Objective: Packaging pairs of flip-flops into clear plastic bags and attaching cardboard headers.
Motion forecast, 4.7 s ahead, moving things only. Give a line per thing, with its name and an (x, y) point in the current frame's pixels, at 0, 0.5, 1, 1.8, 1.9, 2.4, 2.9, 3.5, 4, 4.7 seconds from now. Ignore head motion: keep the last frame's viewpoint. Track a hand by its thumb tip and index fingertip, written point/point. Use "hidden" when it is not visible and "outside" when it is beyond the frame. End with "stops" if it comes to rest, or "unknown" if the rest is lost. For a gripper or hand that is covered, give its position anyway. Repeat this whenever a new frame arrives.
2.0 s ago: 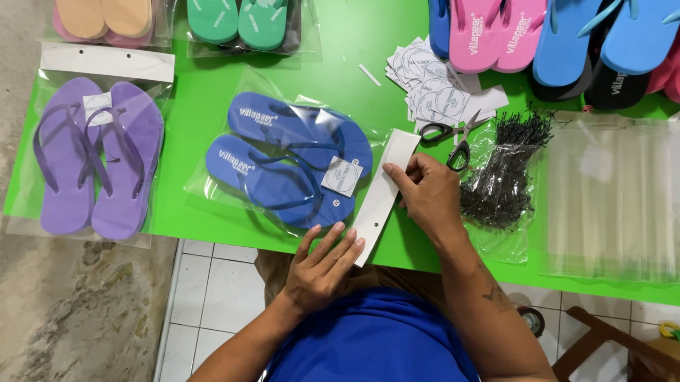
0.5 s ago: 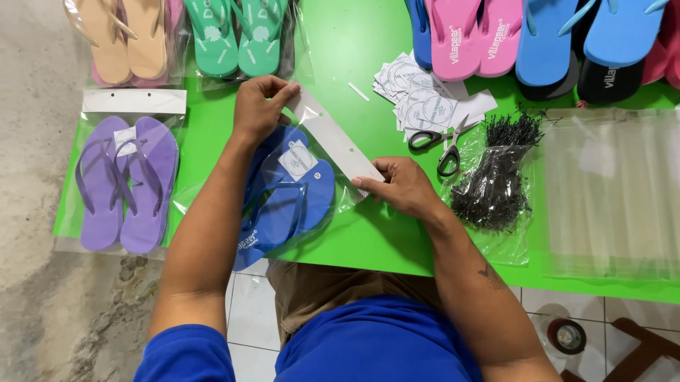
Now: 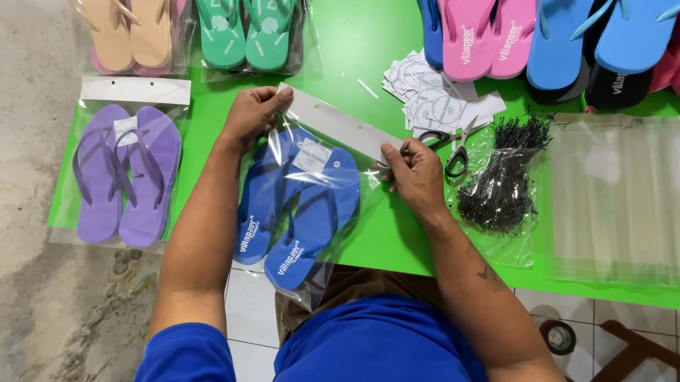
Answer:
bagged dark blue flip-flops with white header: (301, 199) (303, 201) (302, 199) (288, 204) (288, 205) (160, 168) (101, 138) (110, 130) (110, 137) (111, 138)
left hand: (293, 89)/(288, 101) (298, 95)/(294, 103) (252, 134)/(237, 122) (238, 251)/(245, 242) (240, 253)/(245, 243) (127, 245)/(136, 244) (63, 188)/(84, 204) (77, 128)/outside (151, 98)/(85, 88) (346, 130)/(313, 88)
right hand: (384, 146)/(386, 159) (387, 146)/(385, 156) (390, 145)/(389, 161) (378, 161)/(379, 166) (378, 161)/(378, 167) (384, 152)/(379, 161) (378, 156)/(380, 159) stops

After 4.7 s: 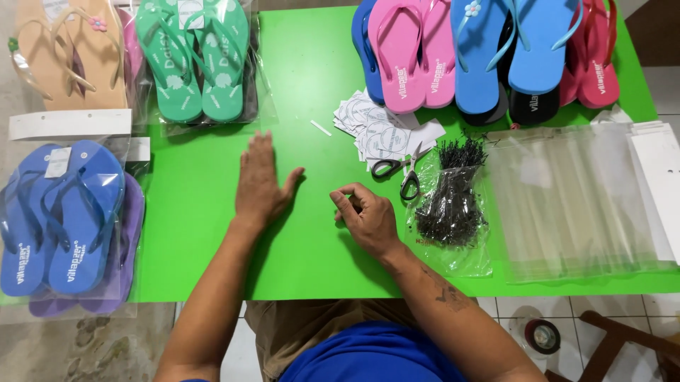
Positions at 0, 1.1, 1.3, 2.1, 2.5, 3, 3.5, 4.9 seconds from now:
light blue flip-flop with white flower: (477, 45) (477, 45) (477, 45) (493, 29) (428, 76) (314, 218) (256, 218) (264, 217)
light blue flip-flop with yellow flower: (542, 34) (542, 34) (542, 34) outside (471, 25) (335, 171) (324, 195) (337, 195)
small white paper strip: (321, 127) (343, 133) (342, 131) (357, 148) stops
left hand: (303, 169)/(268, 134) (360, 129)/(333, 113) (359, 131)/(334, 116) (361, 131)/(333, 111) (354, 130)/(335, 116) (298, 217)/(263, 190) (271, 229)/(228, 207) (333, 181)/(315, 127)
right hand: (333, 194)/(334, 200) (361, 165)/(363, 173) (454, 68)/(451, 78) (537, 9)/(548, 10) (468, 60)/(489, 66) (332, 211)/(348, 208) (314, 265)/(336, 222) (318, 257)/(334, 213)

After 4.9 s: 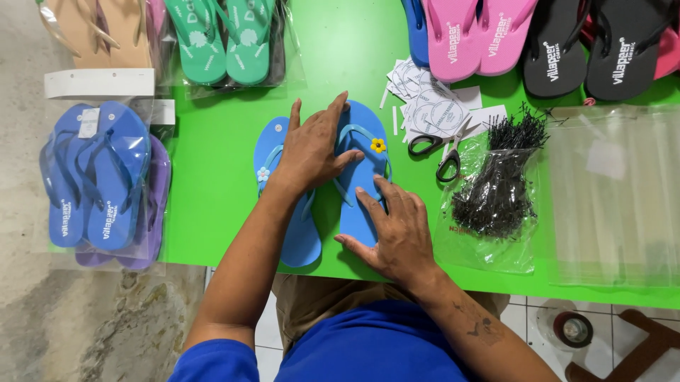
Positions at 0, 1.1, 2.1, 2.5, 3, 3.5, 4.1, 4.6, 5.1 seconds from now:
light blue flip-flop with white flower: (285, 191) (299, 186) stops
light blue flip-flop with yellow flower: (363, 172) (347, 174) stops
thin black string fastener: hidden hidden hidden hidden hidden hidden (571, 122) (562, 113) (520, 101)
left hand: (361, 155)/(344, 94) (304, 160)/(285, 126) (294, 170)/(253, 142) (427, 237)/(427, 210) (535, 249)/(529, 188) (529, 246)/(522, 191) stops
right hand: (338, 237)/(359, 192) (332, 248)/(352, 194) (341, 244)/(359, 200) (444, 229)/(430, 217) (589, 139)/(581, 135) (555, 121)/(558, 125) (587, 103)/(589, 114) (572, 88)/(576, 100) (517, 88)/(533, 108)

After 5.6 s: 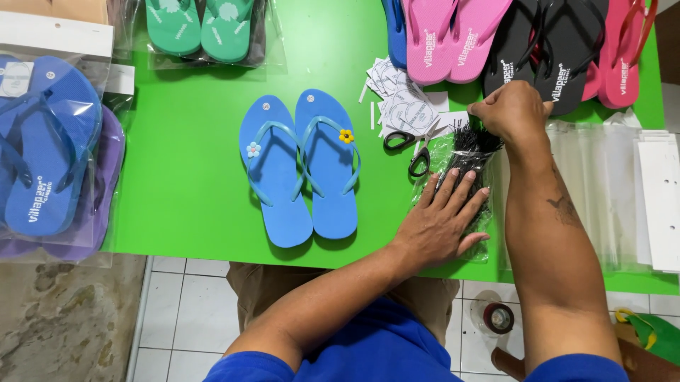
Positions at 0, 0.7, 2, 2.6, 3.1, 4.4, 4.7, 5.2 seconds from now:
thin black string fastener: (471, 115) hidden (368, 134) (364, 143) (364, 144) (337, 149) (339, 146) (338, 142)
left hand: (488, 237)/(487, 190) (489, 239)/(487, 189) (288, 155)/(286, 146) (309, 162)/(300, 142) (324, 157)/(319, 155) (330, 140)/(319, 138) (336, 145)/(334, 134) (332, 144)/(320, 123)
right hand: (473, 109)/(476, 116) (607, 13)/(604, 29) (386, 120)/(392, 119) (384, 127)/(390, 127) (391, 128)/(395, 129) (343, 148)/(345, 145) stops

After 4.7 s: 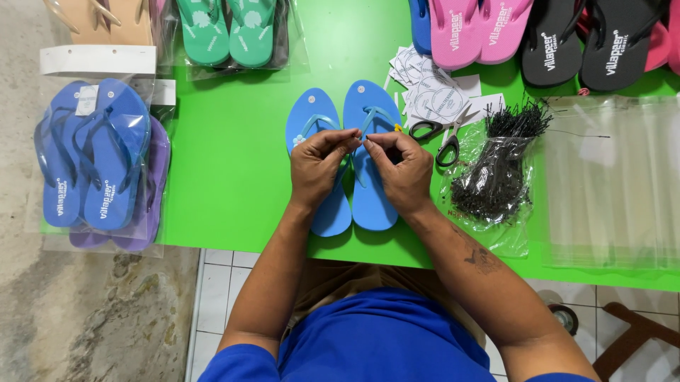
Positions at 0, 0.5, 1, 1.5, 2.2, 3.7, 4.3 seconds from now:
left hand: (357, 138)/(355, 127) (353, 137)/(341, 117) (356, 141)/(339, 118) (360, 143)/(347, 124) (358, 142)/(364, 130) (357, 143)/(343, 116) (360, 144)/(353, 123)

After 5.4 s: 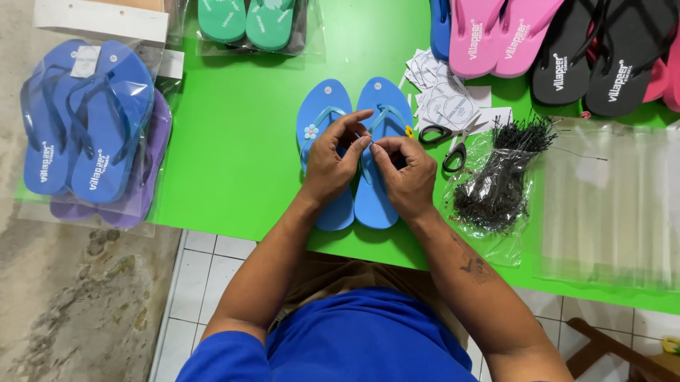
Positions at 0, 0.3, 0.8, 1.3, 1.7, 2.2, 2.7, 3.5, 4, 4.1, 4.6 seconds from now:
left hand: (368, 135)/(369, 109) (367, 135)/(373, 110) (366, 133)/(367, 108) (371, 133)/(376, 118) (358, 124)/(361, 118) (364, 137)/(365, 134) (364, 140)/(362, 141) (365, 141)/(362, 145) (376, 155)/(360, 136) (377, 157)/(353, 131) (365, 138)/(331, 96)
right hand: (372, 144)/(376, 145) (372, 144)/(375, 143) (372, 143)/(375, 142) (376, 141)/(376, 145) (375, 140)/(377, 143) (374, 140)/(375, 141) (375, 142)/(375, 146) (374, 142)/(376, 148) (398, 140)/(388, 135) (401, 148)/(395, 140) (545, 216)/(546, 212)

